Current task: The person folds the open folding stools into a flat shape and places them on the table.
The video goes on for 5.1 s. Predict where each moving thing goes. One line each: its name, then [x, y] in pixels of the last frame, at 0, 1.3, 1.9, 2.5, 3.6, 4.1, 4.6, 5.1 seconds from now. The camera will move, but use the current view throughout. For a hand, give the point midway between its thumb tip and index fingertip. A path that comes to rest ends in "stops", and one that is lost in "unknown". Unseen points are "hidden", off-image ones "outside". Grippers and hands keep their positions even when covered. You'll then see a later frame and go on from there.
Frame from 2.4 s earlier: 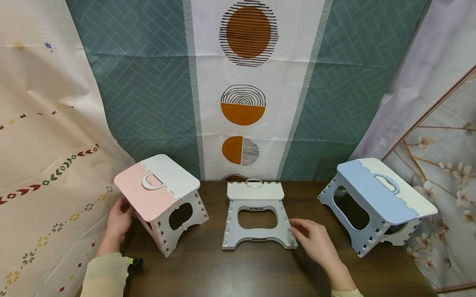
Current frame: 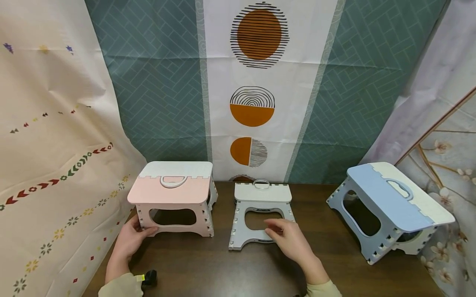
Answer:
left hand: [151, 221] [153, 229] stops
right hand: [263, 227] [216, 229] [205, 230] [203, 233] stops

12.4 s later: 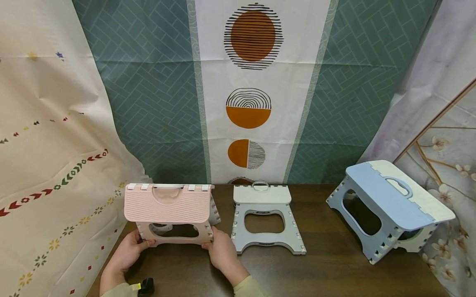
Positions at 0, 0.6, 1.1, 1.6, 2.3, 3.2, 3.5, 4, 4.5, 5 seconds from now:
pink and white folding stool: [171, 211] [170, 212] [168, 214] [168, 214] [166, 215] [171, 210] [171, 209] [175, 206] [178, 200] [179, 200]

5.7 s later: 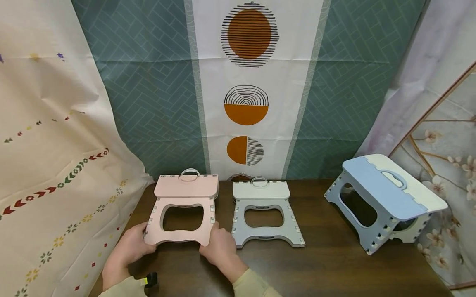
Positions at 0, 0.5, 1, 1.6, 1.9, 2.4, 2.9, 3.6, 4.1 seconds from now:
left hand: [152, 238] [152, 236] [150, 236] [152, 241] [152, 240] [150, 235] [151, 231] [151, 222] [152, 214]
right hand: [207, 238] [206, 243] [203, 247] [202, 247] [201, 246] [201, 240] [202, 235] [216, 229] [262, 226]

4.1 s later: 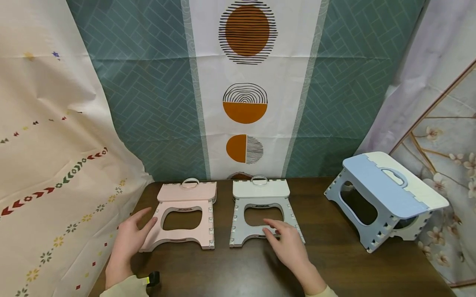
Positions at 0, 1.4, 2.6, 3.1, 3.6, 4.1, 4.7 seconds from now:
blue and white folding stool: [385, 199] [385, 198] [365, 199] [363, 200] stops
left hand: [151, 214] [183, 203] [198, 206] [225, 211] [262, 215] [292, 219] [318, 231]
right hand: [261, 225] [387, 219] [379, 223] [385, 223] [384, 224] [383, 227] [378, 236]

